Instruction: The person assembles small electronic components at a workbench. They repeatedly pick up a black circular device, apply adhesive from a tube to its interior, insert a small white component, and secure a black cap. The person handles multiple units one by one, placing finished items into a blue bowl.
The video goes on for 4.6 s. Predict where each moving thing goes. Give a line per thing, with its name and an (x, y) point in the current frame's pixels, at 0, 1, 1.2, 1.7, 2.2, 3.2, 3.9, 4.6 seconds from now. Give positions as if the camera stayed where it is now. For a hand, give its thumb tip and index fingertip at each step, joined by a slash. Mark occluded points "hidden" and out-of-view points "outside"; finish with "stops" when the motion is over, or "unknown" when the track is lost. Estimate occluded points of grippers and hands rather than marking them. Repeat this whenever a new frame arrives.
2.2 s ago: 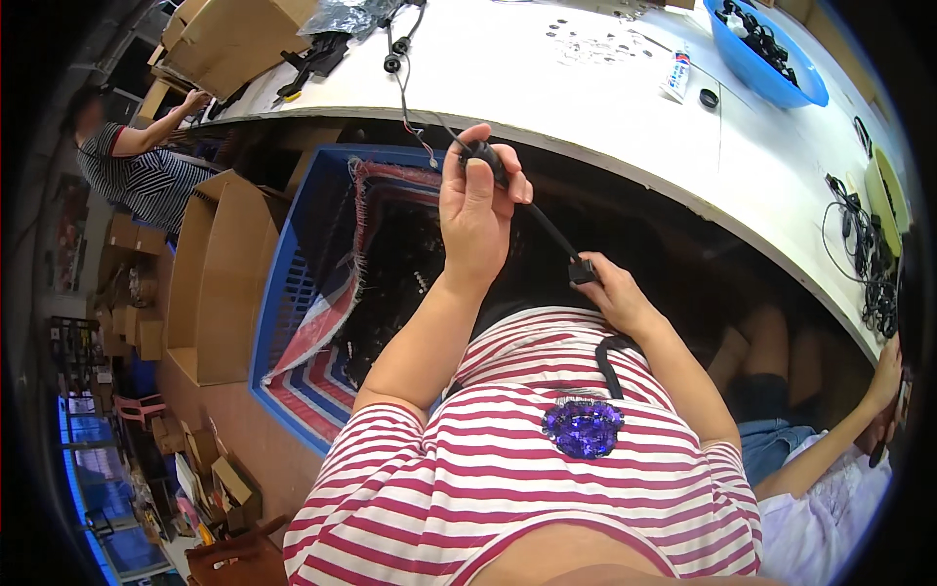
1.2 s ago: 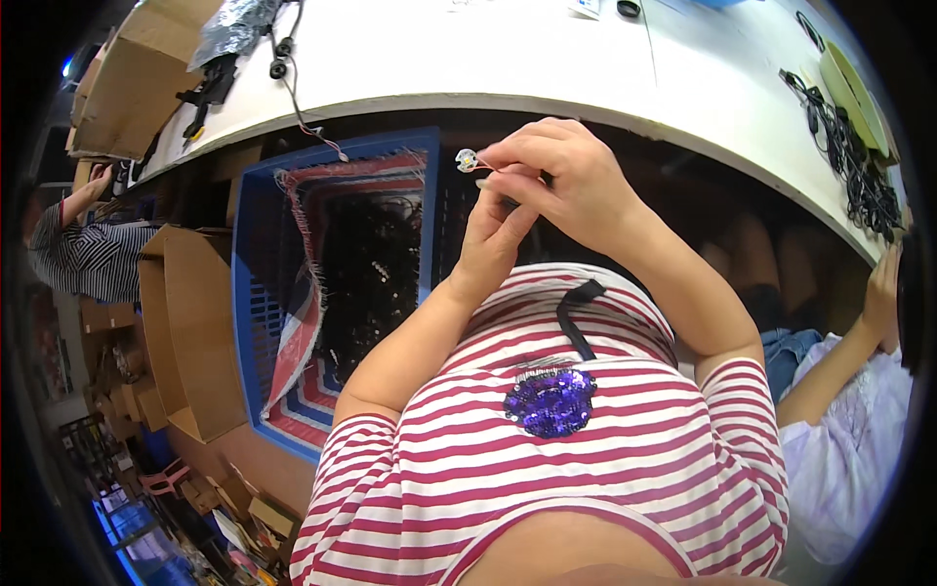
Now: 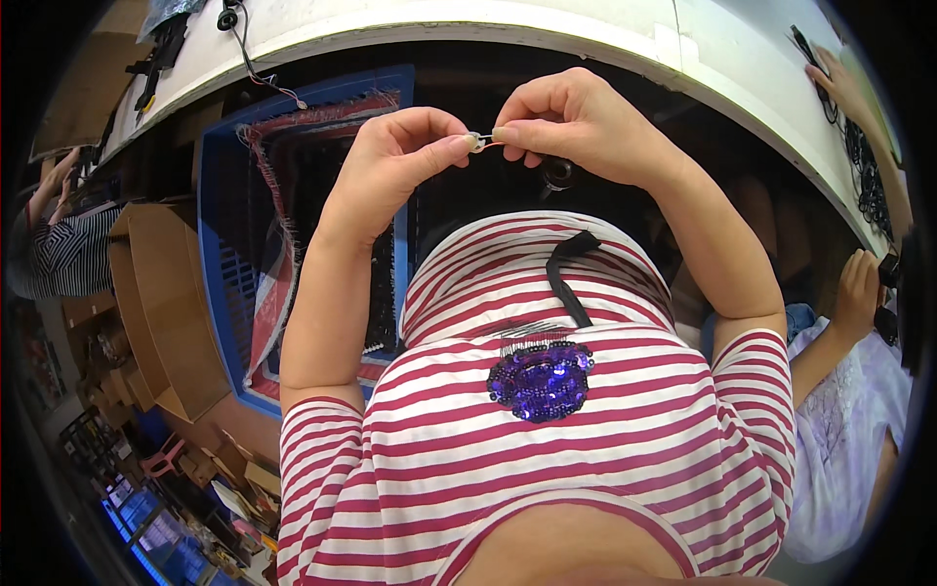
black gooseneck lamp with cord: (553, 167) (537, 151) (549, 142) (542, 147) (498, 149) (461, 160) (423, 133) (444, 153)
white adhesive tube: outside outside outside outside outside outside outside (535, 101)
left hand: (468, 142)/(469, 138) (476, 132)/(478, 132) (473, 118)/(476, 126) (478, 127)/(480, 131) (524, 173)/(505, 104) (501, 170)/(483, 157) (484, 130)/(467, 113) (499, 158)/(495, 140)
right hand: (501, 134)/(505, 143) (517, 127)/(513, 121) (517, 131)/(514, 118) (508, 134)/(504, 121) (503, 106)/(502, 114) outside outside (509, 151)/(499, 120)

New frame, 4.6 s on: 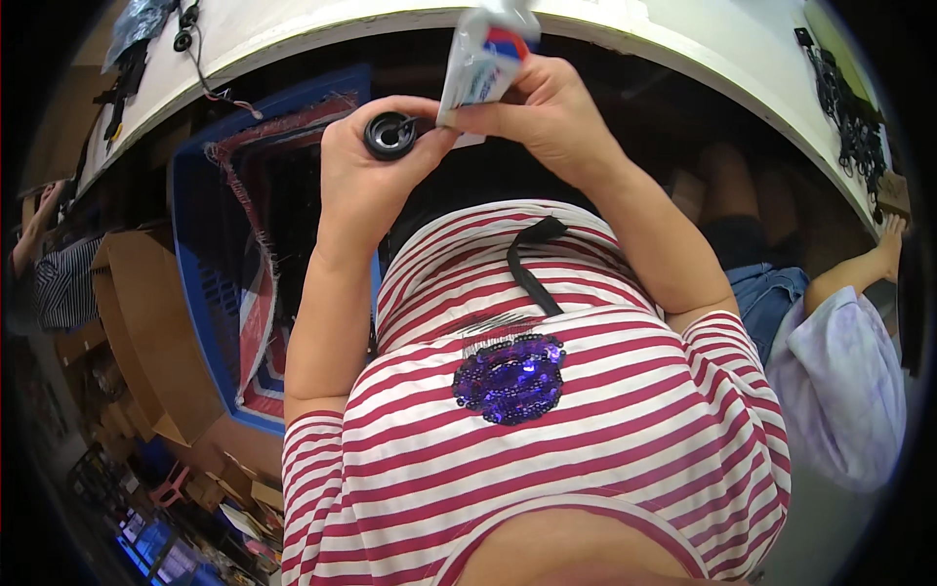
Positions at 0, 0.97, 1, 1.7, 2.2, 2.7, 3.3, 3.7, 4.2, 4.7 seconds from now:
black gooseneck lamp with cord: (389, 135) (389, 127) (392, 125) (389, 135) (394, 140) (387, 140) (381, 128) (411, 138) (407, 133) (402, 127)
white adhesive tube: (480, 66) (468, 114) (468, 115) (469, 144) (466, 158) (461, 165) (615, 129) (576, 141) (554, 153) (533, 176)
left hand: (449, 133)/(443, 114) (450, 118)/(441, 88) (452, 118)/(442, 90) (454, 127)/(445, 107) (455, 144)/(447, 122) (452, 142)/(440, 114) (393, 117)/(414, 122) (456, 139)/(452, 124) (444, 141)/(450, 114) (443, 145)/(441, 107)
right hand: (458, 122)/(444, 92) (468, 88)/(479, 115) (466, 91)/(477, 116) (459, 117)/(480, 119) (451, 135)/(475, 132) (444, 128)/(469, 129) (566, 55)/(598, 126) (528, 84)/(569, 149) (493, 94)/(532, 157) (468, 120)/(467, 169)

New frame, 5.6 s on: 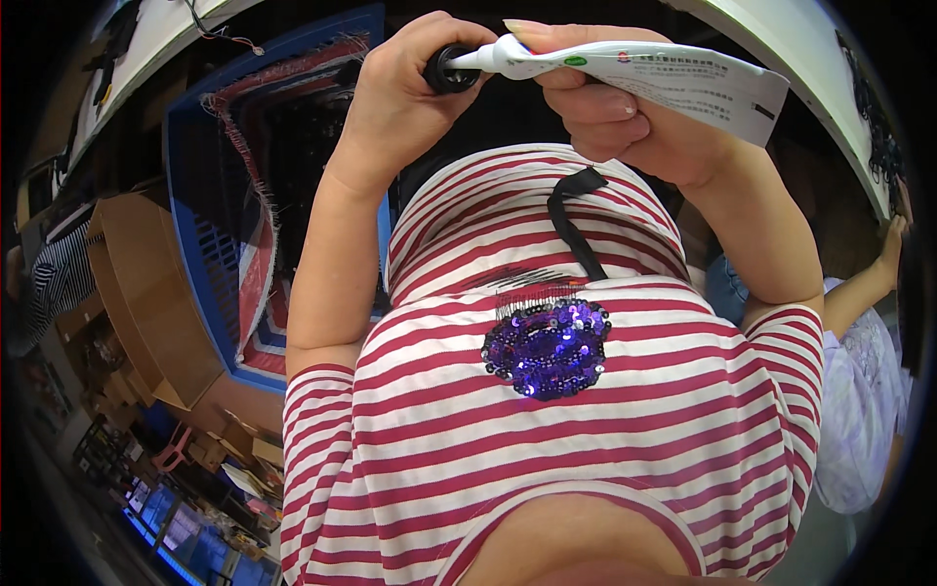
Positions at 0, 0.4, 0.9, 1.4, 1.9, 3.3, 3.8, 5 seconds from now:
black gooseneck lamp with cord: (451, 69) (443, 68) (437, 66) (419, 57) (435, 50) (417, 31) (409, 22) outside
white adhesive tube: (644, 76) (652, 85) (622, 114) (625, 4) outside hidden hidden hidden
left hand: (492, 73)/(492, 41) (495, 75)/(488, 48) (496, 85)/(492, 44) (469, 88)/(468, 33) (457, 69)/(461, 32) (453, 21)/outside (434, 45)/outside outside
right hand: (542, 19)/(583, 84) (552, 20)/(583, 86) (528, 39)/(510, 86) outside unknown

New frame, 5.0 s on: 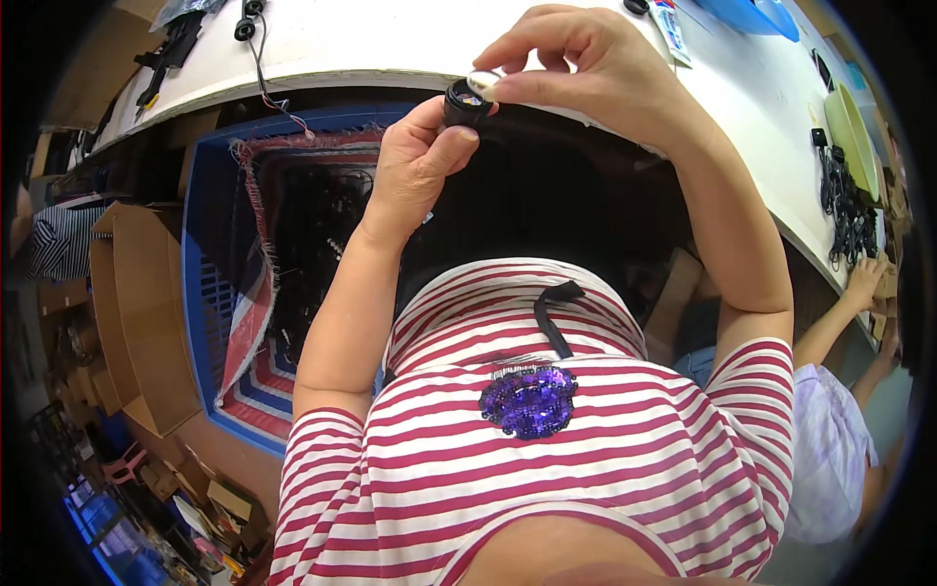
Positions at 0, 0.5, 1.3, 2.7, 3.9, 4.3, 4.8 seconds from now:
black gooseneck lamp with cord: (466, 104) (460, 140) (480, 145) (500, 168) (540, 195) (546, 209) (550, 209)
black ring cap: (635, 4) (635, 4) (565, 17) (643, 65) (564, 189) (573, 206) (570, 201)
small clear round lens: (483, 81) (462, 130) (483, 134) (503, 156) hidden hidden hidden
left hand: (473, 122)/(489, 107) (475, 169)/(489, 141) (485, 170)/(502, 144) (507, 195)/(520, 159) (544, 219)/(546, 192) (554, 233)/(558, 209) (556, 236)/(560, 214)
right hand: (502, 75)/(493, 62) (555, 61)/(535, 23) (565, 17)/(554, 1) (640, 76)/(637, 48) (573, 210)/(546, 163) (579, 228)/(556, 178) (572, 237)/(569, 175)

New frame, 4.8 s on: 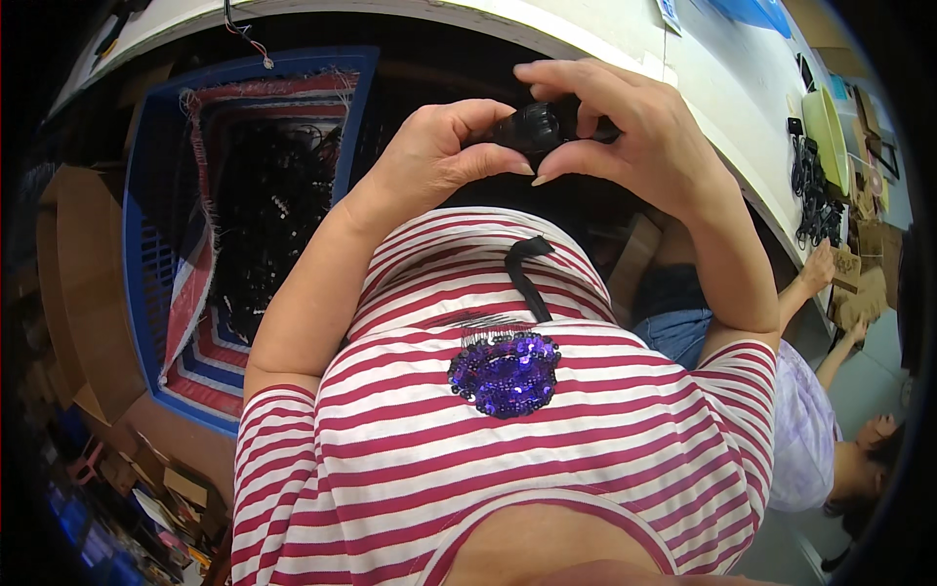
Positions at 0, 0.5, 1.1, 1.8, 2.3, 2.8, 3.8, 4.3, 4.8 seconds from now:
black gooseneck lamp with cord: (521, 132) (509, 104) (454, 29) (782, 209) (794, 137) (798, 86) stops
black ring cap: (542, 127) (534, 101) (438, 16) (742, 80) (790, 113) (792, 62) stops
left hand: (524, 165)/(528, 143) (506, 143)/(505, 118) (465, 68)/(481, 59) unknown
right hand: (545, 161)/(545, 96) (515, 125)/(546, 96) (521, 138)/(521, 91) unknown

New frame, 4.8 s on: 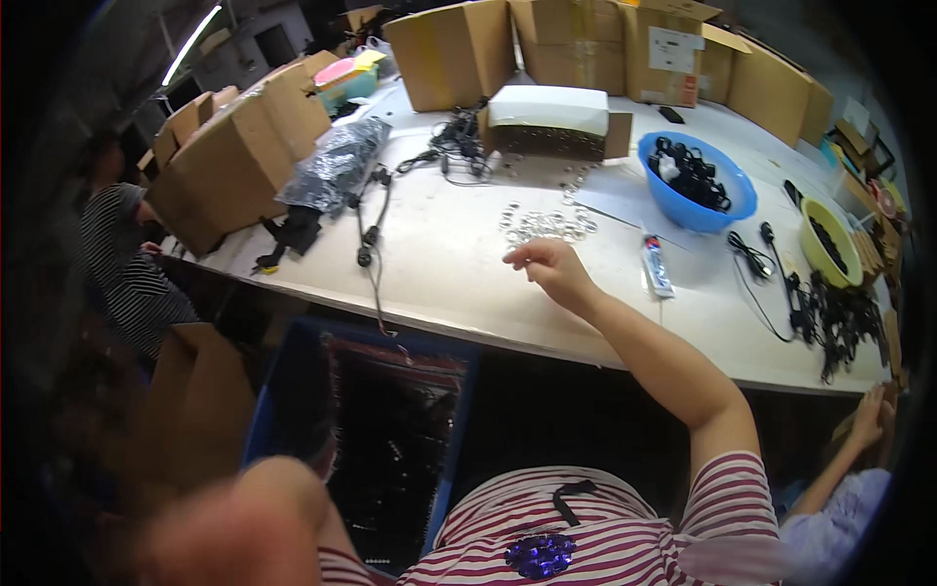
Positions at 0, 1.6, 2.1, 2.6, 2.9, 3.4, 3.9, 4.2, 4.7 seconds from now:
black gooseneck lamp with cord: (378, 221) (402, 377) (472, 399) (488, 405) (450, 394) (401, 412) (529, 435) (542, 436) (547, 428)
right hand: (529, 271)/(509, 265) (510, 396)/(500, 359) (546, 436)/(547, 451) (545, 450)/(542, 438) (539, 436)/(535, 431) (538, 446)/(534, 439) (531, 432)/(528, 417) (546, 428)/(542, 421) (553, 437)/(539, 410)

